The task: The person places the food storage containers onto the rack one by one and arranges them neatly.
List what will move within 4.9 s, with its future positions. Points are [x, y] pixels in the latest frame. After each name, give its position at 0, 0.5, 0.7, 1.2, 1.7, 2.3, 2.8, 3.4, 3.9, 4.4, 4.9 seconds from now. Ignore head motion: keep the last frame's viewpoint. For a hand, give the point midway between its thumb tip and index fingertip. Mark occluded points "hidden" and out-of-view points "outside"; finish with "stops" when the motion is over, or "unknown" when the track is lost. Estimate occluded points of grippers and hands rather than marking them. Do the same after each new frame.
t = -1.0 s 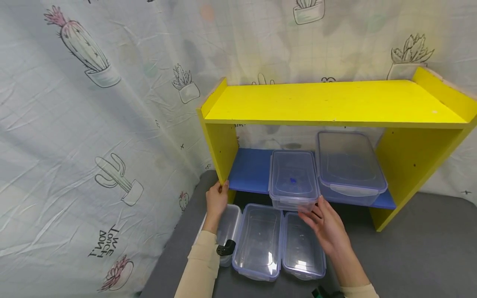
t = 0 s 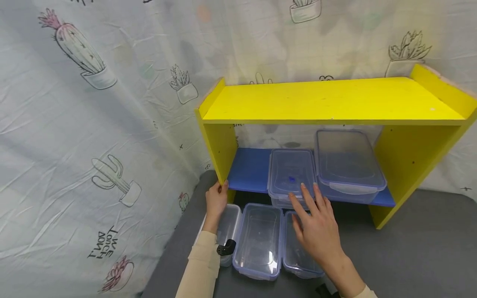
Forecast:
clear container with blue valve on lid: [291, 177] [292, 173] [292, 171] [292, 168] [292, 166] stops
right hand: [291, 207] [290, 204] [290, 202] [290, 198] [290, 194] [288, 191] [296, 196] [305, 209] [304, 220] [313, 229] [315, 240]

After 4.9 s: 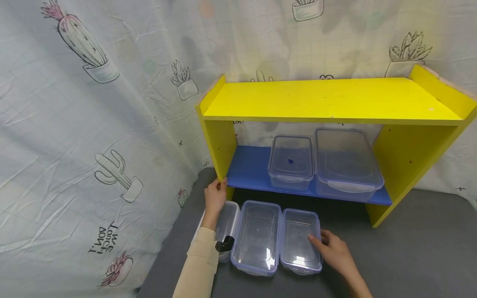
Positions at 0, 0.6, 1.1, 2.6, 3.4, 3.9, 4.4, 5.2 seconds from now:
small clear container with blue-rimmed lid: [300, 241] [301, 239] [301, 237] [302, 238] [298, 233] [289, 229] [275, 227] [257, 216]
right hand: [314, 236] [315, 236] [318, 240] [321, 245] [317, 239] [309, 236] [294, 233] [276, 223]

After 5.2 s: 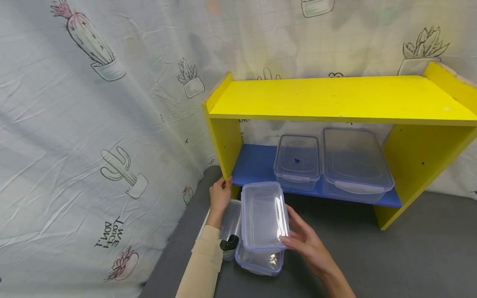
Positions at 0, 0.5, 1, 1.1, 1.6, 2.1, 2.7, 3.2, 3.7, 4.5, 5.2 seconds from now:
small clear container with blue-rimmed lid: [265, 216] [260, 209] [256, 204] [255, 202] [254, 195] [252, 189] [251, 183] [252, 178] [253, 176] [252, 174] [254, 169]
right hand: [283, 223] [279, 216] [274, 210] [273, 209] [270, 204] [268, 200] [264, 195] [265, 192] [266, 191] [258, 194] [261, 188]

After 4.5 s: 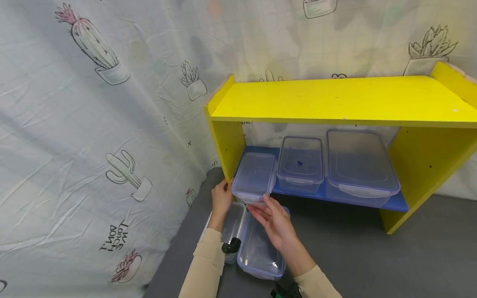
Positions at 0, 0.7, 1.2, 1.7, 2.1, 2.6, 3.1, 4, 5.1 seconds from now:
small clear container with blue-rimmed lid: [254, 176] [256, 171] [256, 171] [256, 170] [257, 167] [258, 164] stops
right hand: [260, 196] [263, 190] [266, 198] [249, 203] [249, 200] [251, 199] [251, 197] [285, 196] [321, 214]

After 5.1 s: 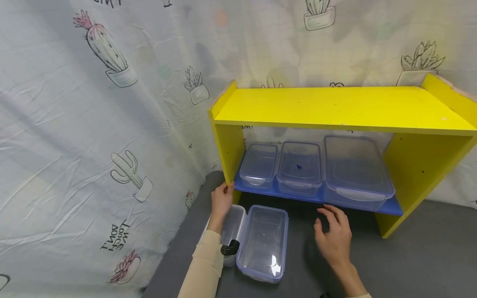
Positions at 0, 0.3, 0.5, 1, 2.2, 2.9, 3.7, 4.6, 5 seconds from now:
left hand: [231, 186] [230, 186] [231, 186] [231, 186] [230, 186] [230, 187] [230, 187] [217, 206] [209, 215]
right hand: [318, 217] [324, 219] [330, 221] [352, 219] [406, 206] [401, 211] [400, 208] stops

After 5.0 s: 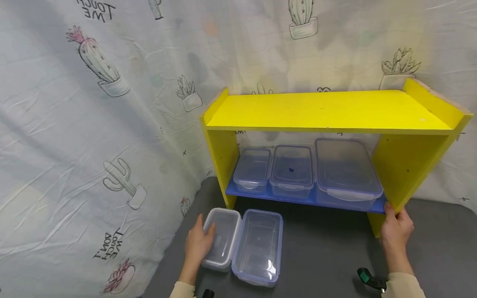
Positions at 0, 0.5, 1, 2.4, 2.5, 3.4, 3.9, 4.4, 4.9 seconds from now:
clear container with white-rimmed lid: [220, 238] [221, 237] [220, 237] [219, 236] [219, 236] [213, 234] [209, 229] [212, 225] [212, 221]
left hand: [204, 220] [201, 230] [203, 237] [194, 242] [194, 243] [190, 244] [186, 243] [189, 241] [189, 239]

